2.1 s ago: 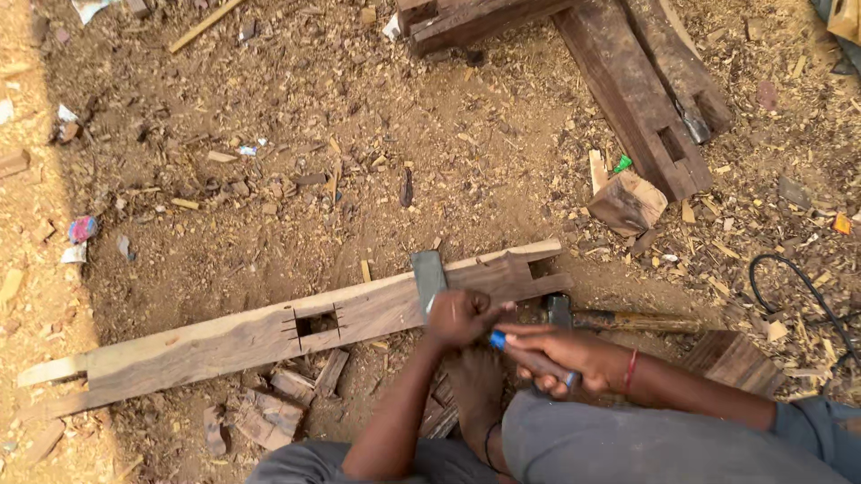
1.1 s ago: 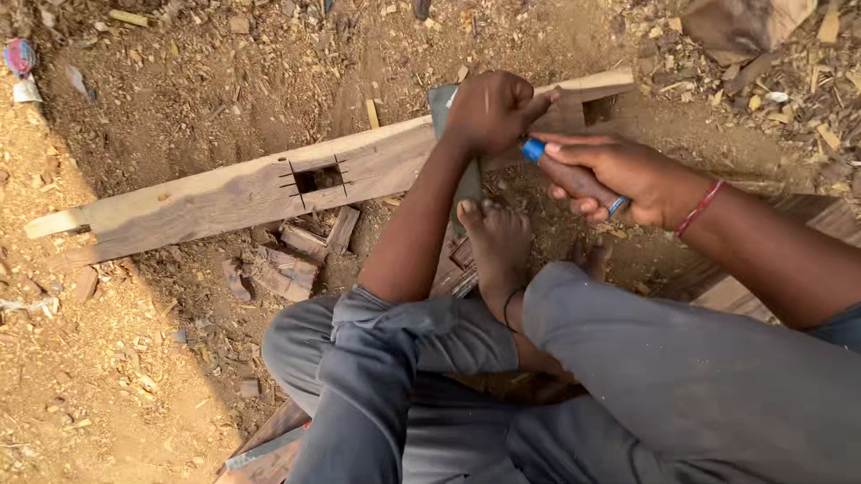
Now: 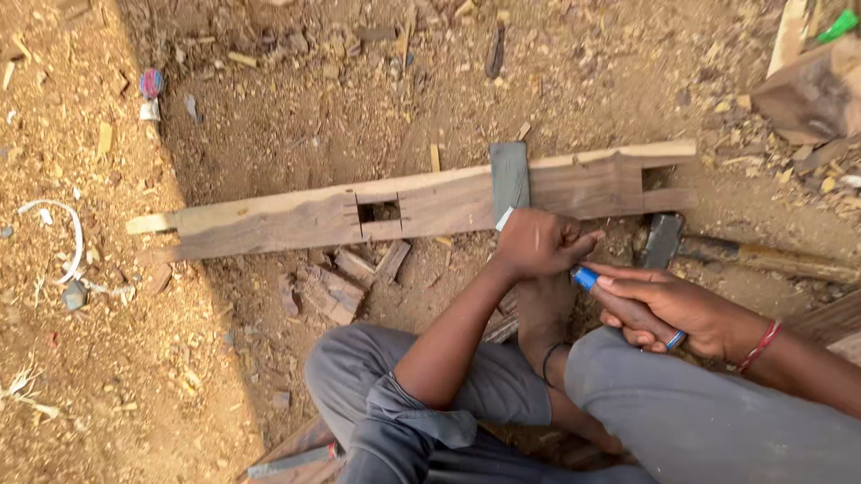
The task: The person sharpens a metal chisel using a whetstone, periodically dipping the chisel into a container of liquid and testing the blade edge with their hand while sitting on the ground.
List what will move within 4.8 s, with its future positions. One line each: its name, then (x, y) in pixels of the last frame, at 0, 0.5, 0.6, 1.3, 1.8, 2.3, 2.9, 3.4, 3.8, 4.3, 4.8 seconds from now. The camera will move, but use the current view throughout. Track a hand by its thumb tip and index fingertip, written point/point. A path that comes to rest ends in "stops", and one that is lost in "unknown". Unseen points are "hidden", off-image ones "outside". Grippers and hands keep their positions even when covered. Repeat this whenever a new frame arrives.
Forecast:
wood-handled chisel with blue collar: (581, 276) (565, 255) (563, 212) (568, 241) (566, 243) (573, 209) (568, 176) (572, 177) (581, 182) (576, 188) (574, 210)
left hand: (591, 216)/(554, 226) (581, 205)/(551, 222) (578, 179)/(553, 196) (577, 183)/(549, 202) (584, 181)/(551, 197) (586, 168)/(554, 188) (592, 135)/(555, 155) (596, 138)/(564, 156) (604, 143)/(572, 164) (598, 150)/(564, 169) (593, 170)/(564, 182)
right hand: (598, 259)/(577, 257) (594, 247)/(570, 243) (584, 216)/(570, 227) (596, 237)/(570, 230) (591, 230)/(569, 222) (602, 213)/(584, 195) (591, 175)/(573, 177) (598, 178)/(583, 183) (607, 181)/(590, 190) (598, 186)/(588, 195) (599, 205)/(582, 207)

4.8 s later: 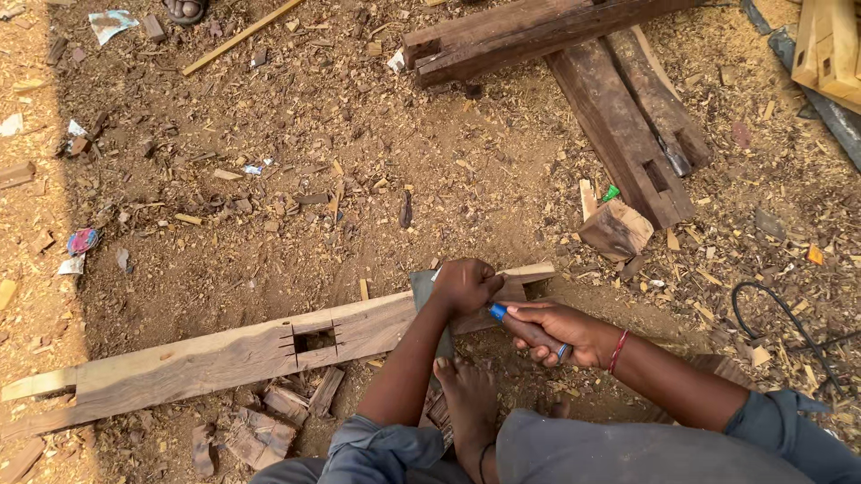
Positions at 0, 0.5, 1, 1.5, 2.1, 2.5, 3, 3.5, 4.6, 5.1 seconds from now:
wood-handled chisel with blue collar: (495, 311) (490, 300) (487, 320) (490, 328) (493, 307) (492, 336) (491, 315) (486, 300) (482, 294) (391, 288)
left hand: (504, 278)/(484, 289) (499, 271)/(483, 287) (494, 285)/(477, 299) (490, 283)/(478, 300) (493, 280)/(472, 294) (494, 292)/(470, 309) (496, 284)/(471, 301) (492, 276)/(471, 295) (486, 251)/(468, 264) (429, 371)/(363, 331)
right hand: (514, 304)/(501, 308) (507, 303)/(491, 298) (510, 319)/(490, 309) (513, 323)/(493, 312) (512, 310)/(493, 304) (511, 326)/(491, 320) (512, 317)/(492, 312) (505, 301)/(487, 300) (501, 292)/(486, 288) (440, 338)/(417, 282)

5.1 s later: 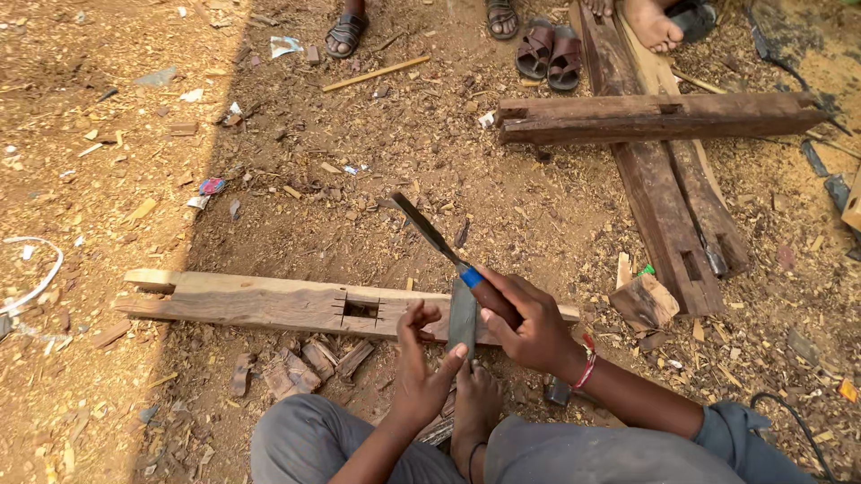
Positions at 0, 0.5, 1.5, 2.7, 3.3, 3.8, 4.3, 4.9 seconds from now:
wood-handled chisel with blue collar: (460, 265) (383, 340) (202, 477) outside outside (311, 311) (475, 293) (482, 335)
left hand: (462, 350)/(419, 305) (340, 444)/(248, 408) outside outside outside outside (351, 286)/(337, 253) (400, 306)/(411, 290)
right hand: (484, 315)/(480, 265) (418, 360)/(397, 322) (264, 476)/(215, 455) outside outside (373, 372)/(339, 301) (463, 317)/(476, 317) (467, 359)/(486, 359)

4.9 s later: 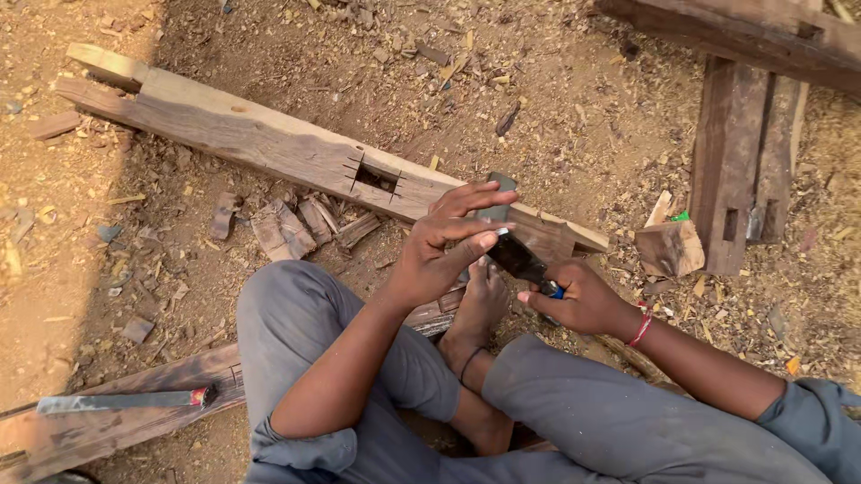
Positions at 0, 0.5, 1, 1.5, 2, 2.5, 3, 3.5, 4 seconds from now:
wood-handled chisel with blue collar: (541, 280) (528, 276) (542, 268) (540, 282) (540, 280) (574, 250) (591, 285) (601, 290) (583, 285)
left hand: (489, 244)/(506, 226) (479, 218)/(479, 210) (457, 215)/(440, 184) (511, 270)/(491, 200) (519, 278)/(489, 204) (502, 269)/(448, 206) (505, 269)/(455, 202) (505, 260)/(470, 206) (501, 240)/(475, 205)
right hand: (520, 302)/(539, 305) (515, 296)/(507, 277) (523, 287)/(524, 278) (523, 299)/(519, 278) (525, 299)/(524, 282) (549, 261)/(561, 274) (560, 262)/(576, 289) (576, 269)/(574, 286) (554, 248)/(546, 266)

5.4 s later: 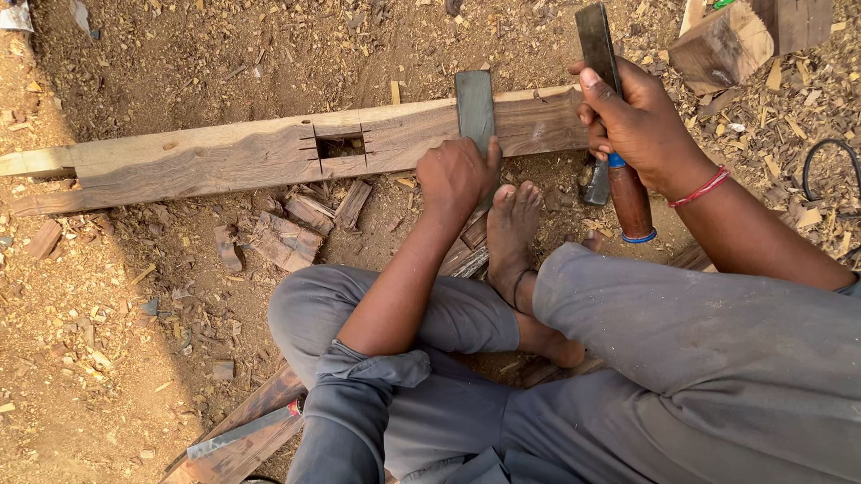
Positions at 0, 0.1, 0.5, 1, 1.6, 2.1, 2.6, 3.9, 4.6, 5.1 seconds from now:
wood-handled chisel with blue collar: (612, 134) (607, 133) (620, 136) (625, 145) (598, 162) (574, 184) (590, 173) (544, 136) (551, 127) (553, 128)
grey rectangular whetstone: (476, 134) (472, 129) (481, 122) (464, 140) (453, 147) (461, 148) (458, 137) (478, 118) (475, 110) (467, 107)
left hand: (497, 145)/(468, 171) (504, 153)/(466, 175) (508, 151)/(474, 165) (480, 154)/(443, 155) (452, 138)/(430, 120) (461, 132)/(438, 94) (454, 143)/(430, 98) (460, 139)/(444, 118) (446, 187)/(436, 127) (454, 180)/(432, 138)
right hand: (587, 78)/(571, 76) (582, 72)/(563, 72) (590, 76)/(571, 81) (604, 74)/(582, 80) (575, 106)/(551, 105) (534, 155)/(530, 120) (579, 139)/(556, 150) (512, 135)/(511, 75) (512, 111)/(514, 52) (511, 114)/(517, 56)

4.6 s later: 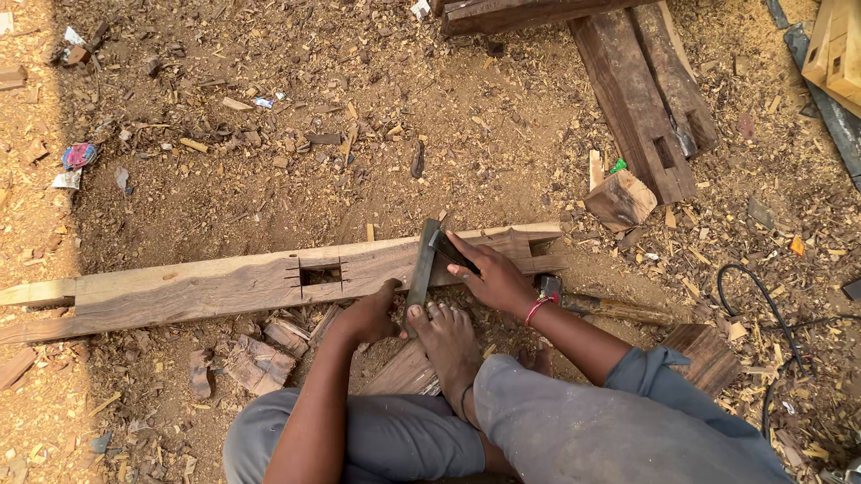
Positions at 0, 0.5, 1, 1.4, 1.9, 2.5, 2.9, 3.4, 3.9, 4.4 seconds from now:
wood-handled chisel with blue collar: (484, 282) (485, 283) (483, 283) (481, 290) (487, 308) (474, 280) (476, 281) (472, 278) (472, 278) (473, 270)
grey rectangular whetstone: (421, 273) (414, 271) (407, 283) (407, 285) (407, 298) stops
left hand: (405, 335)/(395, 283) (411, 328)/(392, 292) (412, 343)/(391, 297) (408, 340)/(392, 295) (389, 289)/(384, 277) (405, 294)/(390, 291) (402, 291)/(386, 288) (394, 283)/(380, 284) (396, 281)/(375, 280) (391, 273)/(372, 277)
right hand: (452, 271)/(449, 229) (451, 274)/(451, 232) (450, 273)/(450, 230) (448, 281)/(447, 238) (456, 315)/(445, 278) (431, 312)/(409, 286) (425, 308)/(410, 289) (422, 301)/(407, 281) (418, 297)/(405, 278) (416, 289)/(404, 268)

